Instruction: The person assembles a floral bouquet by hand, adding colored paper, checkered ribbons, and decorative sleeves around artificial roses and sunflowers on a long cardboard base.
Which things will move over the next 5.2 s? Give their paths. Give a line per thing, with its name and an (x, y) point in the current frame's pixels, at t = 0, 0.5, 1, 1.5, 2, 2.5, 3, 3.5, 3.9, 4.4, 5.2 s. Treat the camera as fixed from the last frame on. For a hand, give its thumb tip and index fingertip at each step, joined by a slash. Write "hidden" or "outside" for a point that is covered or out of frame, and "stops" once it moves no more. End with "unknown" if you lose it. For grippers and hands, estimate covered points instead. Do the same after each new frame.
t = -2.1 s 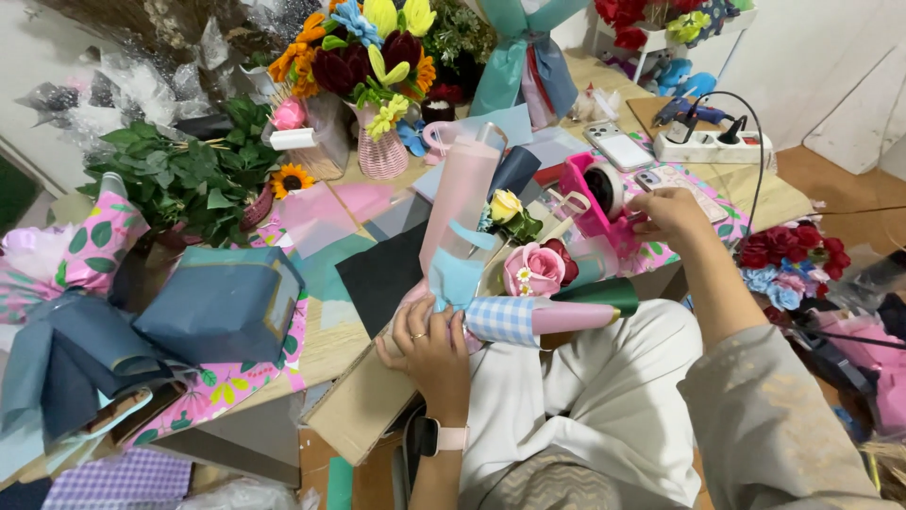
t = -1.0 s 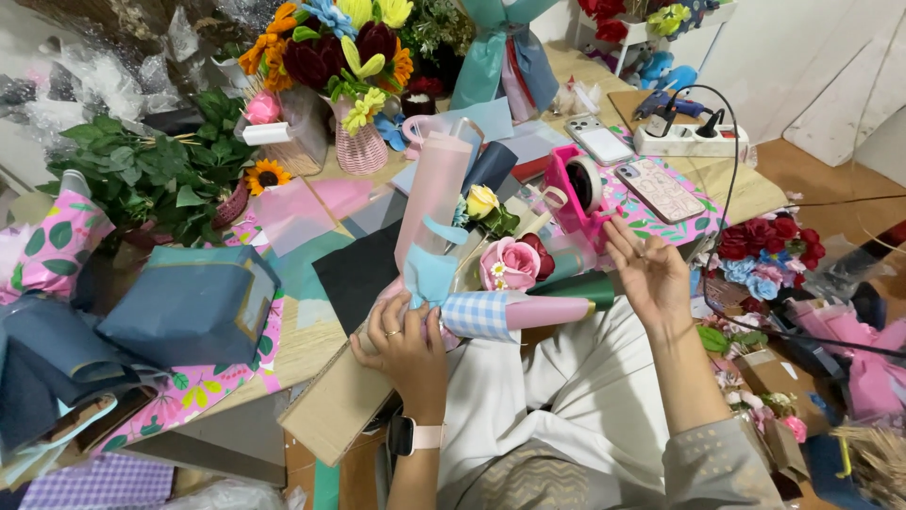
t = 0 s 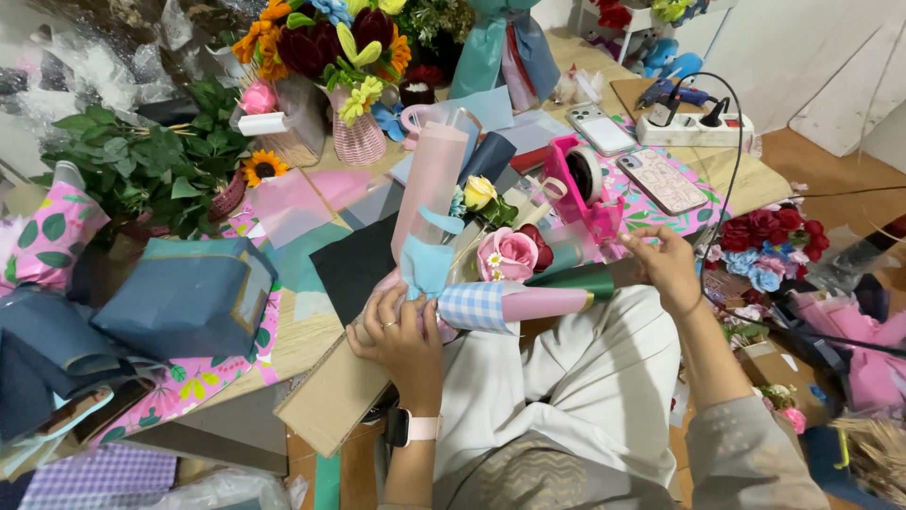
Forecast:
paper-wrapped rose bouquet on cardboard base: (443, 272) (444, 273) (443, 274) (444, 273) (450, 269) (438, 251) (443, 247) (441, 248) (442, 252) (440, 257) (444, 251)
strip of clear tape: (620, 238) (614, 231) (617, 223) (564, 237) (497, 255) (409, 278) (411, 281) (403, 277) (392, 265) (394, 267) (399, 262)
right hand: (623, 237)/(632, 234) (617, 234)/(618, 232) (610, 232)/(620, 227) (619, 253)/(625, 250) (590, 435)/(598, 433) (431, 289)/(418, 276) (432, 287)/(422, 275) (424, 288)/(416, 280) (439, 290)/(435, 272) (437, 284)/(437, 278) (461, 303)/(437, 273)

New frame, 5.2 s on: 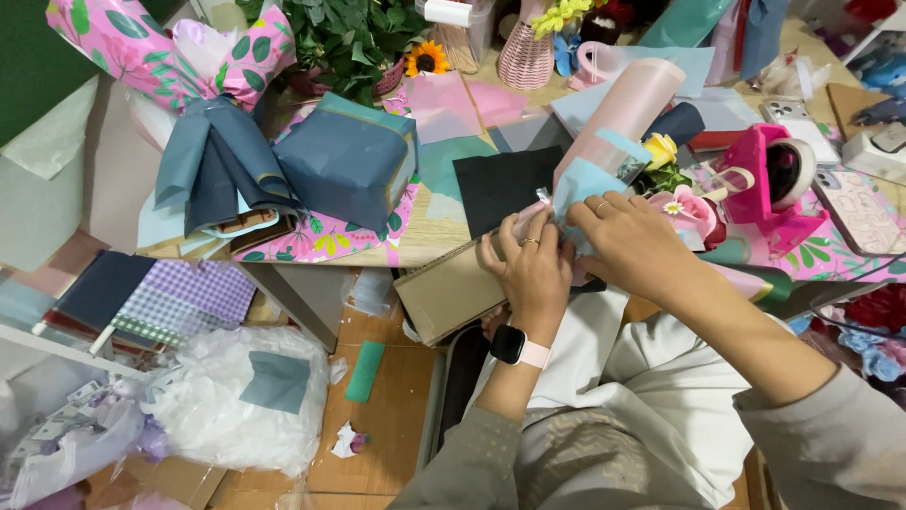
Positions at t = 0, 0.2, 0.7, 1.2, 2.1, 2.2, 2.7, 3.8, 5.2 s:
left hand: (567, 241)/(553, 242) (569, 240)/(554, 240) (570, 241)/(556, 238) (566, 240)/(554, 235) (559, 239)/(558, 231) (560, 236)/(558, 227) (555, 228)/(555, 219) (552, 219)/(543, 198) (542, 215)/(532, 205)
right hand: (588, 261)/(578, 222) (578, 235)/(581, 232) (590, 239)/(592, 247) (587, 237)/(591, 243) (582, 238)/(586, 241) (580, 238)/(584, 239) (578, 238)/(575, 240) (592, 309)/(576, 275) (591, 329)/(578, 263)

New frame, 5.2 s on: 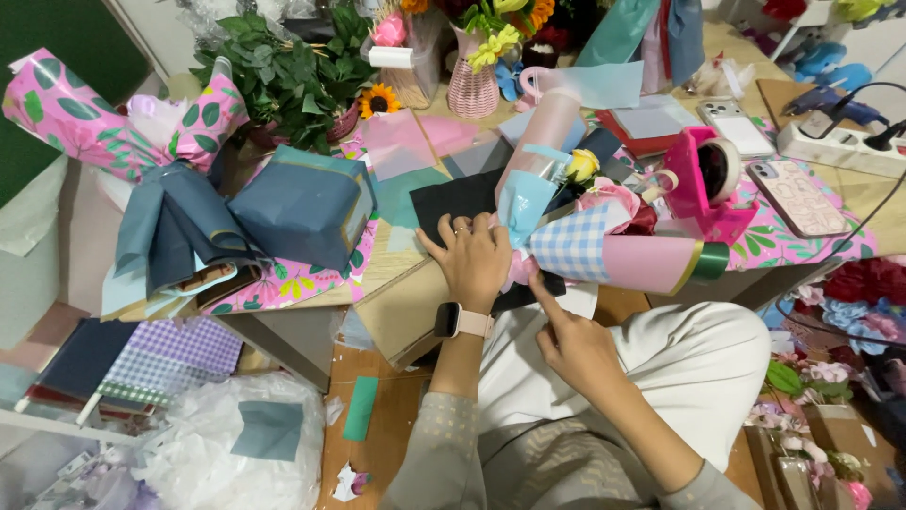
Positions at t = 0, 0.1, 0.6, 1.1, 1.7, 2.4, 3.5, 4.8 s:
strip of clear tape: hidden hidden hidden hidden (723, 236) (728, 243) (744, 284) (525, 273)
left hand: (494, 232)/(486, 224) (494, 236)/(486, 227) (486, 237)/(479, 229) (489, 240)/(481, 232) (486, 242)/(478, 232) (485, 244)/(479, 231) (506, 253)/(509, 258) (525, 269)/(517, 266)
right hand: (551, 333)/(530, 272) (559, 353)/(537, 340) (756, 257)/(760, 243) (733, 193)/(734, 200) (754, 257)/(760, 265) (726, 240)/(736, 240) (757, 284)/(758, 287) (556, 309)/(537, 288)

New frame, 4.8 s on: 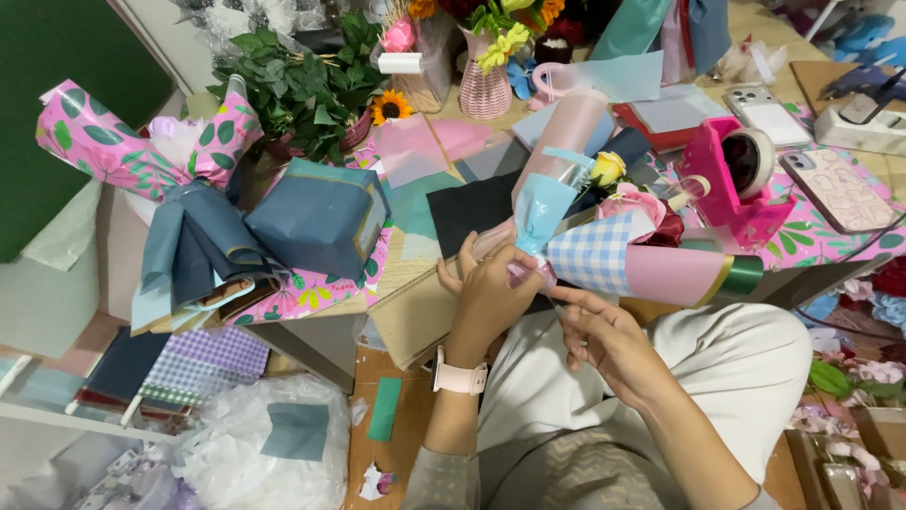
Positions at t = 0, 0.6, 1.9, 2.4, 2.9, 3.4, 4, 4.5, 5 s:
paper-wrapped rose bouquet on cardboard base: (552, 234) (551, 232) (554, 226) (597, 198) (605, 201) (614, 220) (634, 258) (619, 278) (605, 272)
strip of clear tape: (538, 280) (554, 291) hidden hidden hidden hidden hidden hidden hidden
left hand: (537, 276)/(530, 272) (529, 247)/(526, 255) (494, 291)/(476, 212) (531, 287)/(507, 210) (585, 318)/(541, 233) (627, 330)/(564, 265) (588, 336)/(559, 321) (595, 322)/(562, 281) (587, 331)/(557, 289)
right hand: (570, 319)/(550, 296) (567, 308)/(569, 294) (555, 290)/(554, 292) (586, 274)/(584, 261) (626, 259)/(628, 259) (631, 261)/(620, 259) (638, 307)/(636, 286) (615, 303)/(607, 315) (748, 328)/(799, 265)

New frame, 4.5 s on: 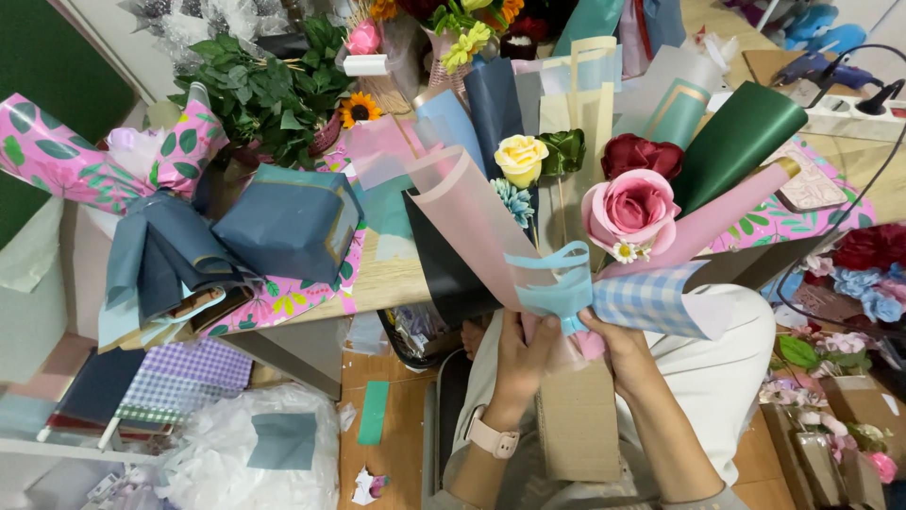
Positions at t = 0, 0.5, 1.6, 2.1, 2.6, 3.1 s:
paper-wrapped rose bouquet on cardboard base: (578, 269) (564, 264) (582, 271) (568, 262) (353, 182) (316, 196)
left hand: (556, 313)/(525, 275) (549, 323)/(521, 283) (557, 349)/(555, 325) (560, 423)/(541, 382) (397, 365)/(374, 328) (373, 364)/(347, 333)
right hand: (574, 294)/(569, 306) (697, 311)/(740, 247) (701, 309)/(723, 288) (576, 382)/(574, 335) (563, 302)/(561, 297) (544, 318)/(558, 320)

